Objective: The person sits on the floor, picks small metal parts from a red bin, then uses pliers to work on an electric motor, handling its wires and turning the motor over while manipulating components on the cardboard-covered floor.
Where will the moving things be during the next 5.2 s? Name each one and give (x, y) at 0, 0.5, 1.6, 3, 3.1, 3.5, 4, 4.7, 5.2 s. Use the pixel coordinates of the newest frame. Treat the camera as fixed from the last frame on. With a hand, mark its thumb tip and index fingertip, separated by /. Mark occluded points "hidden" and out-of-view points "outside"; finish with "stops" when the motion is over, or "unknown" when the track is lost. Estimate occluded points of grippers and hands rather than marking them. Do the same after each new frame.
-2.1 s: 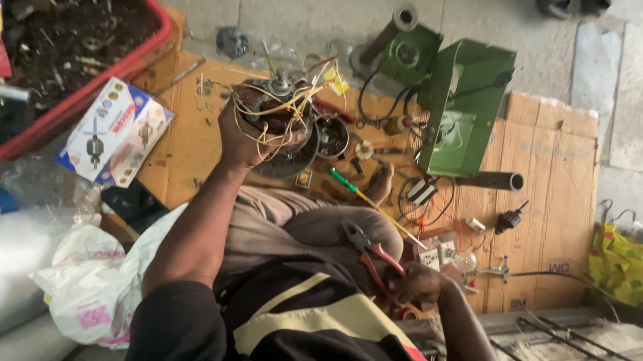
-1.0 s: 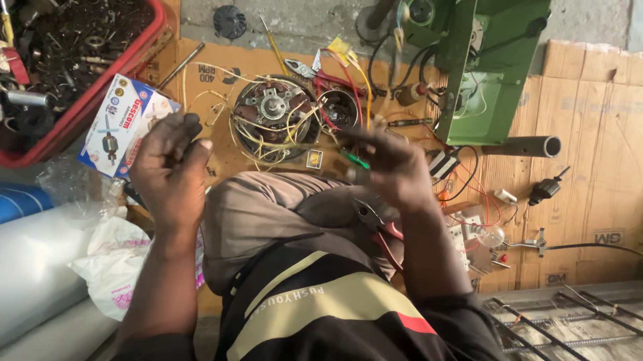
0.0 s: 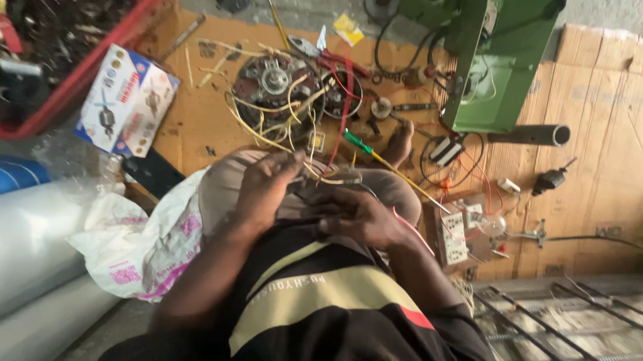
long red wire: (347, 110) (326, 118) (572, 102) (586, 99) (600, 95) (619, 91) (510, 125) (441, 39) (441, 39)
left hand: (301, 157)/(303, 160) (308, 162)/(309, 154) (328, 166)/(333, 153) (350, 164)/(349, 137) (352, 143)/(342, 137) (319, 80)/(322, 78) (298, 13)/(310, 17) (212, 259)/(234, 228) (248, 126)/(232, 103)
right hand: (331, 228)/(315, 204) (366, 162)/(359, 143) (559, 177)/(541, 172) (568, 164)/(554, 159) (573, 162)/(559, 158) (595, 155)/(581, 148) (512, 184)/(492, 176) (527, 56)/(532, 48) (333, 115)/(331, 101)

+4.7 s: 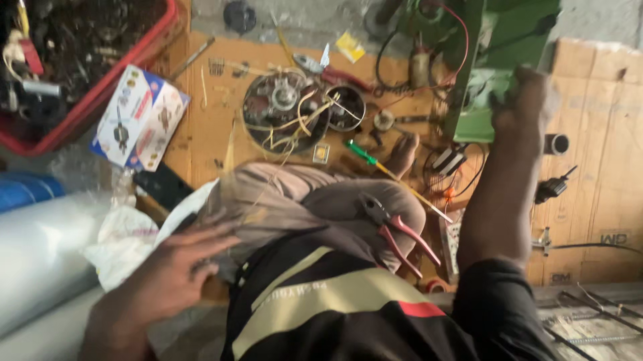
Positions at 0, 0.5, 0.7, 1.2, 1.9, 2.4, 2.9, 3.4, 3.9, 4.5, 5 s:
left hand: (221, 268)/(243, 237) (256, 140)/(240, 118) (239, 151)/(242, 145) (250, 151)/(237, 133) (234, 186)/(228, 169) (160, 202)/(152, 196) (197, 234)/(179, 232) (185, 234)/(172, 211) (260, 138)/(254, 106) (280, 119)/(288, 75) (272, 128)/(277, 85)
right hand: (521, 69)/(526, 61) (337, 128)/(334, 115) (378, 161)/(375, 152) (343, 131)/(339, 122) (349, 120)/(351, 110) (359, 134)/(360, 123) (360, 129)/(361, 120) (368, 128)/(360, 118) (388, 135)/(389, 128) (386, 139)/(382, 131) (486, 144)/(485, 138)

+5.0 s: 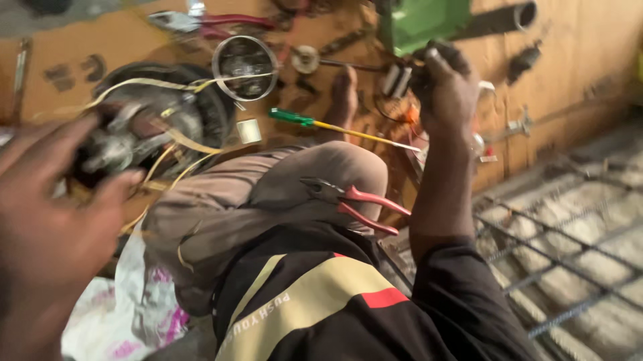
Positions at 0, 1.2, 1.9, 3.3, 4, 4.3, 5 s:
electric motor with yellow lead wires: (113, 148) (144, 137) (152, 138) (153, 142) (149, 142) (150, 143) (153, 146)
left hand: (133, 176)/(95, 124) (162, 179)/(128, 131) (198, 153)/(179, 160) (201, 161)/(176, 158) (196, 158)/(179, 152) (195, 157)/(178, 153) (183, 153)/(174, 150)
right hand: (430, 51)/(427, 44) (348, 86)/(354, 83) (256, 128)/(250, 115) (247, 136)/(242, 89) (229, 126)/(219, 106) (211, 130)/(203, 114) (211, 134)/(201, 120)

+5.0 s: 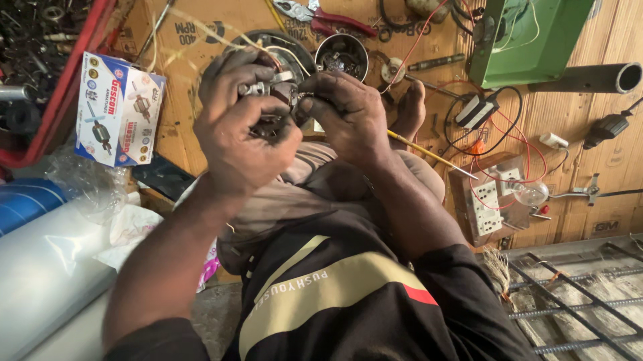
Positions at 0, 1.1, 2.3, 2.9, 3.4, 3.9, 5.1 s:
electric motor with yellow lead wires: (266, 98) (267, 89) (261, 90) (260, 91) (266, 92) (250, 72) (258, 82)
left hand: (285, 114)/(281, 107) (277, 112)/(267, 106) (279, 111)/(273, 107) (280, 111)/(272, 107) (287, 113)/(284, 93) (286, 120)/(283, 95) (275, 124)/(275, 103)
right hand: (307, 106)/(305, 90) (315, 111)/(309, 97) (323, 112)/(313, 98) (319, 110)/(308, 101) (321, 109)/(317, 99) (338, 110)/(336, 103) (295, 121)/(291, 91)

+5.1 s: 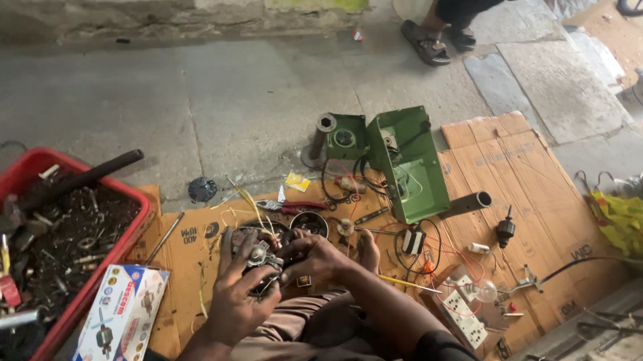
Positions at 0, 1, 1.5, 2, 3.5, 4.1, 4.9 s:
electric motor with yellow lead wires: (256, 259) hidden hidden (249, 245) (231, 215) (239, 214) (236, 200)
right hand: (286, 282)/(279, 260) (246, 263)/(238, 248) (250, 254)/(246, 255) (254, 278)/(243, 255) (248, 223)/(253, 211) (253, 215)/(256, 204) (253, 216)/(254, 198)

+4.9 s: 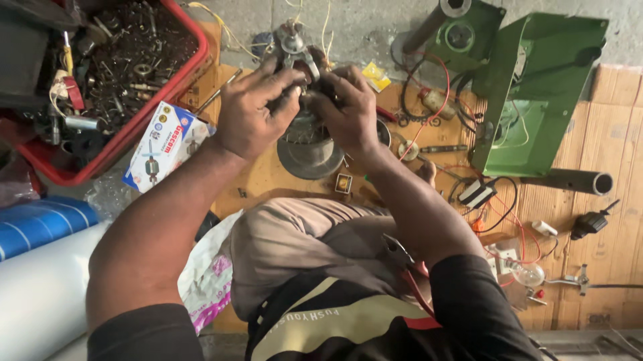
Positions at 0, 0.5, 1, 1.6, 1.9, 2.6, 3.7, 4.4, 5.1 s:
electric motor with yellow lead wires: (295, 72) (303, 73) (317, 95) (319, 93) (317, 91) (311, 82) (316, 98) (306, 108) (303, 160)
left hand: (297, 91)/(300, 74) (299, 93)/(303, 74) (306, 94)/(314, 70) (309, 101)/(318, 74) (310, 92)/(315, 67) (308, 93)/(298, 53) (335, 86)/(317, 80) (320, 91)/(301, 74) (309, 162)/(298, 136)
right hand: (309, 99)/(317, 77) (309, 98)/(323, 84) (325, 99)/(337, 94) (331, 100)/(334, 99) (332, 101)/(327, 92) (329, 96)/(329, 90) (320, 131)/(332, 109) (312, 136)/(324, 117) (327, 200)/(329, 174)

